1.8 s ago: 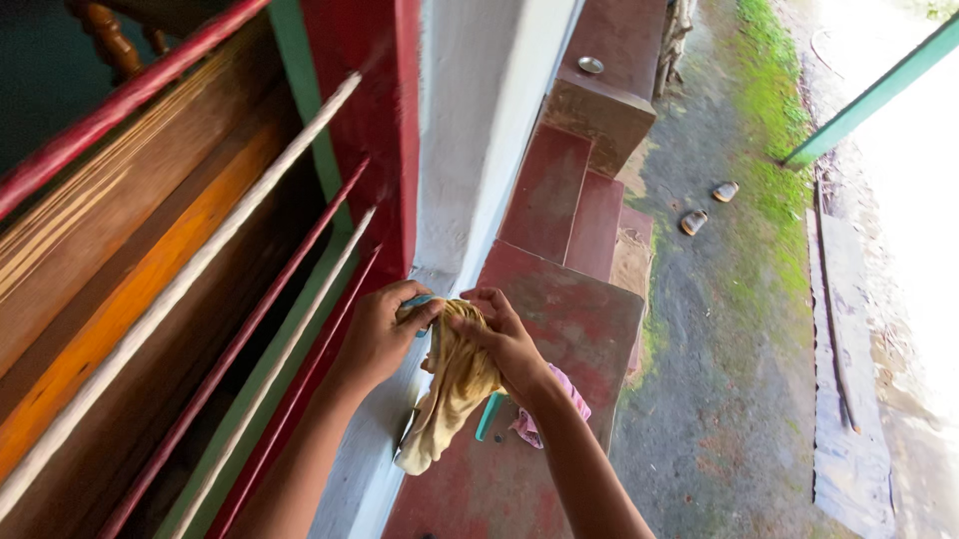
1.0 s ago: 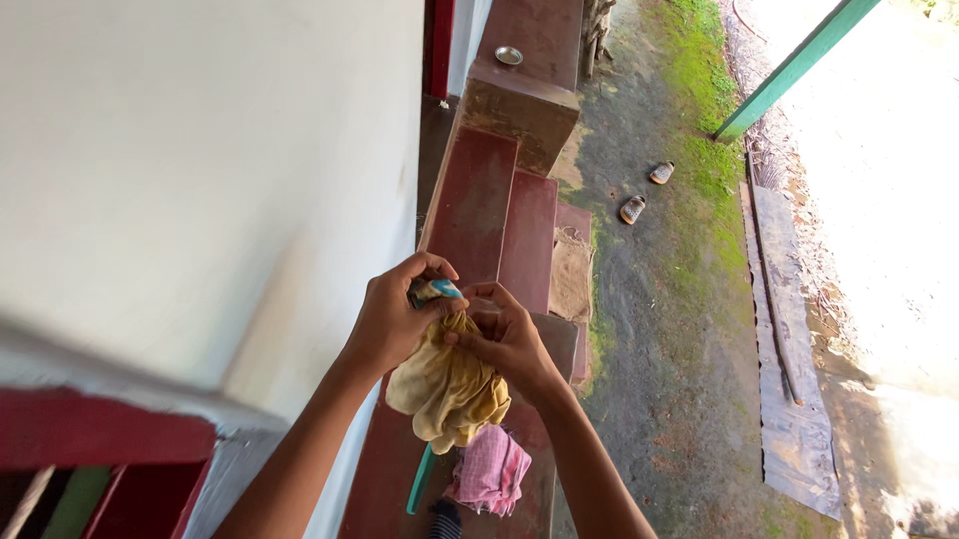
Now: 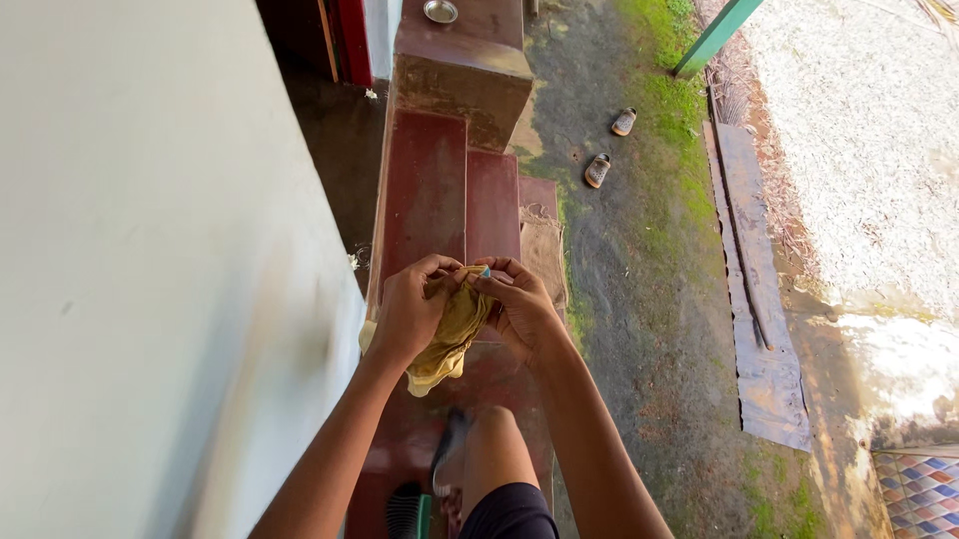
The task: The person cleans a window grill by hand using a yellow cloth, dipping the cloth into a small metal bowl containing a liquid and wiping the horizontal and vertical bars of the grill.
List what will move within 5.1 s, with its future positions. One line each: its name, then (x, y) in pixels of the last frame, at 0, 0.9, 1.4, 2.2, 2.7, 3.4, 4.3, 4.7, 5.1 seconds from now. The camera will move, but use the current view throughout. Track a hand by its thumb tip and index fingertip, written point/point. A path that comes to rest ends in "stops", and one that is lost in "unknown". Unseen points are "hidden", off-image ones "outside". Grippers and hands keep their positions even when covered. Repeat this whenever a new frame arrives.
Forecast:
yellow cloth with blue print: (450, 332) (484, 31) (441, 6) outside outside outside outside outside outside
left hand: (456, 276)/(459, 269) outside outside outside outside outside outside outside outside
right hand: (478, 274)/(479, 263) (505, 2)/(509, 9) outside outside outside outside outside outside outside

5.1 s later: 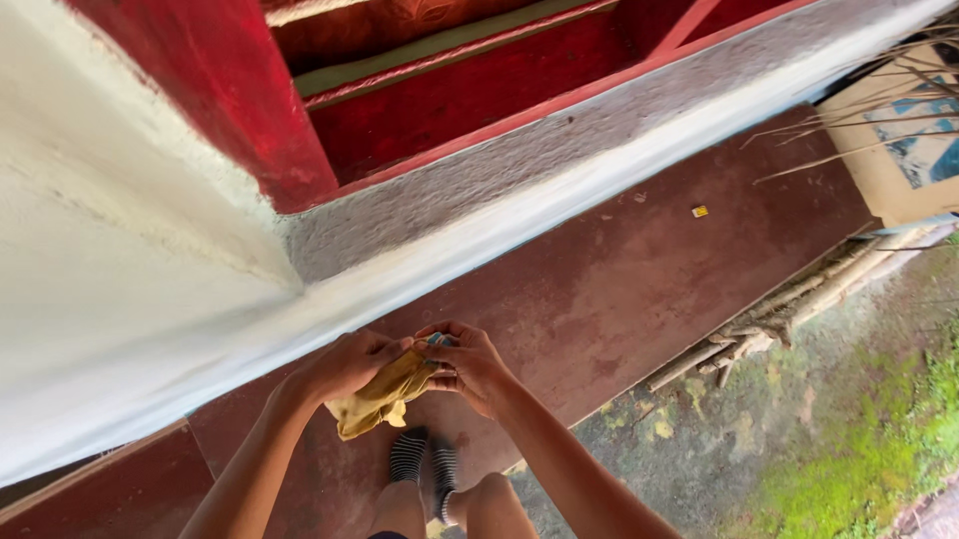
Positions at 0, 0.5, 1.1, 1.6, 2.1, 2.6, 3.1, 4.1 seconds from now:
yellow cloth with blue print: (381, 391) (380, 377) (347, 380) (339, 365) stops
left hand: (405, 345)/(397, 375) (399, 337)/(395, 356) (364, 350)/(342, 353) (391, 355)/(387, 351) (402, 377)/(397, 368) (388, 381)/(396, 367) (393, 377)/(394, 370) (396, 375)/(392, 359)
right hand: (419, 345)/(419, 336) (410, 343)/(414, 339) (371, 357)/(365, 348) (408, 363)/(408, 355) (416, 364)/(410, 358) (415, 370)/(408, 362) (413, 366)/(404, 360) (398, 371)/(393, 366)

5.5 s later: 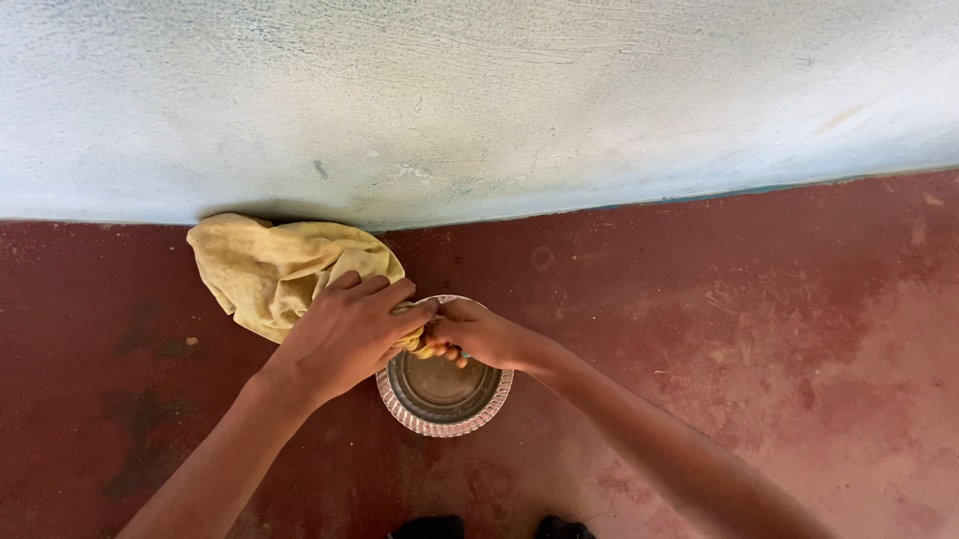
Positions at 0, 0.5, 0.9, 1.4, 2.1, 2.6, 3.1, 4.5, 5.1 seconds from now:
yellow cloth with blue print: (292, 273) (298, 273) (295, 274) (300, 277) (298, 274) (294, 272) (343, 283) outside hidden
left hand: (398, 346)/(429, 308) (369, 356)/(411, 314) (411, 351)/(409, 314) (415, 340)/(423, 298) (406, 341)/(433, 295) (415, 330)/(430, 293) (412, 282)/(380, 269) unknown
right hand: (430, 328)/(429, 345) (462, 300)/(457, 302) (427, 347)/(399, 297) (430, 336)/(426, 334) (418, 333)/(434, 353) (430, 324)/(442, 349) (439, 295)/(431, 280) outside unknown

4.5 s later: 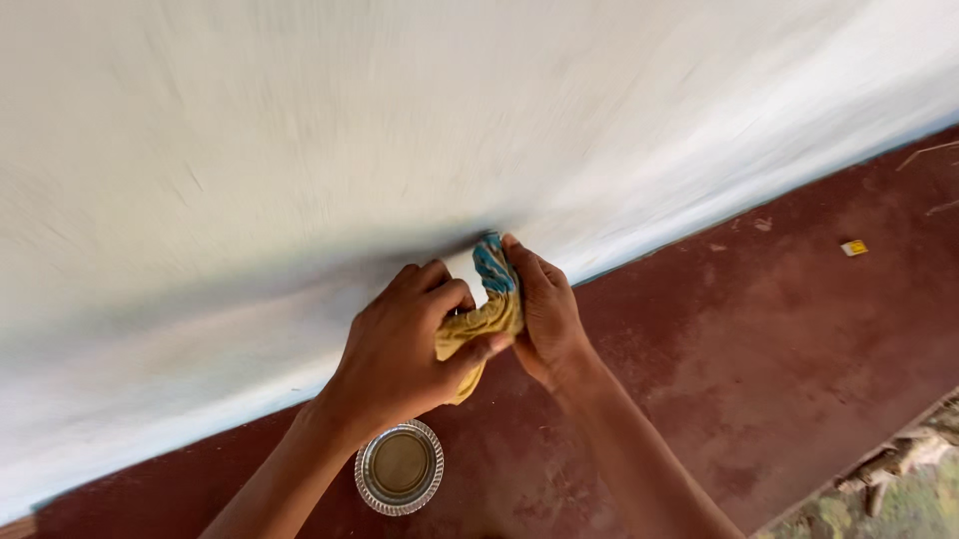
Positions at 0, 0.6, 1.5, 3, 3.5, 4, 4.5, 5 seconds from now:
yellow cloth with blue print: (477, 322) hidden hidden hidden hidden hidden outside outside

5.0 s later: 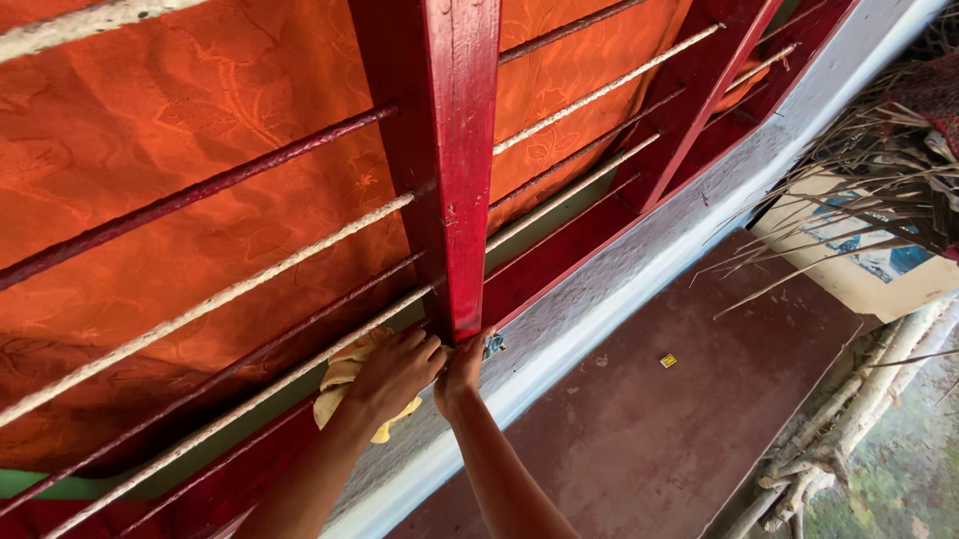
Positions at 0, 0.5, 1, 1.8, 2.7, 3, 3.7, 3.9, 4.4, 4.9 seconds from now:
yellow cloth with blue print: (348, 383) (360, 416) (257, 335) (346, 318) (594, 257) (596, 251) (599, 255) (600, 256) (664, 216) (677, 193)
left hand: (417, 372)/(428, 363) (386, 346)/(391, 324) (252, 134)/(246, 136) (419, 334)/(423, 326) (619, 218)/(629, 211) (651, 176)/(656, 163) (628, 209)/(648, 196) (636, 199)/(651, 172) (642, 136)/(645, 111) (631, 129)/(620, 125)
right hand: (491, 327)/(450, 311) (438, 288)/(473, 277) (278, 37)/(464, 14) (461, 297)/(483, 277) (645, 171)/(658, 131) (648, 150)/(640, 112) (657, 171)/(652, 129) (657, 166)/(643, 126) (703, 140)/(687, 97) (689, 124)/(663, 82)

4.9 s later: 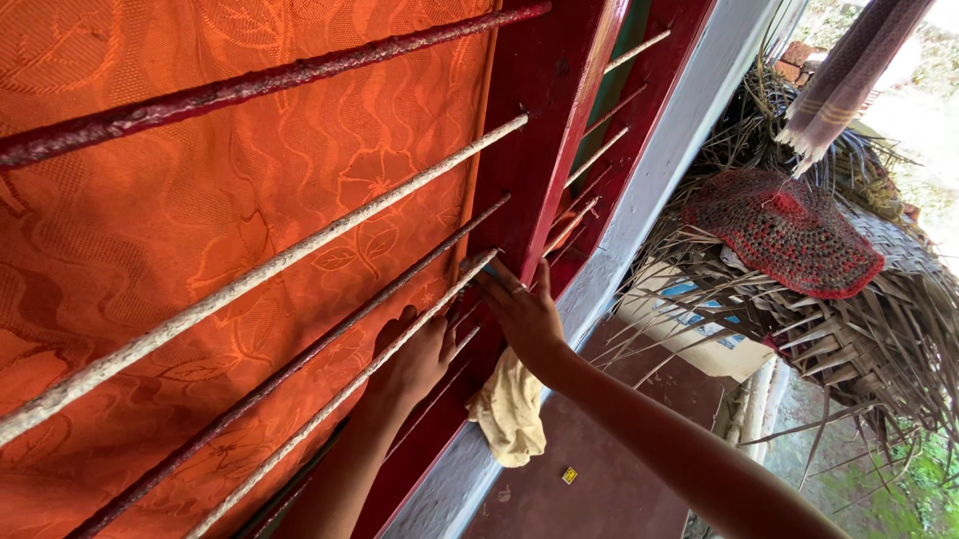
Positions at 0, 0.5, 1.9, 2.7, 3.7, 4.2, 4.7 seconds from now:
yellow cloth with blue print: (509, 401) (518, 412) (522, 371) (525, 322) (531, 365) (524, 428) (521, 432)
left hand: (452, 332)/(440, 328) (452, 344)/(450, 317) (474, 322)/(464, 313) (482, 309)/(469, 308) (475, 318)/(475, 302) (472, 322)/(473, 315) (478, 314)/(475, 308)
right hand: (510, 321)/(474, 284) (505, 320)/(477, 289) (537, 280)/(486, 249) (529, 216)/(486, 179) (555, 277)/(521, 229) (517, 362)/(488, 331) (503, 351)/(481, 321)

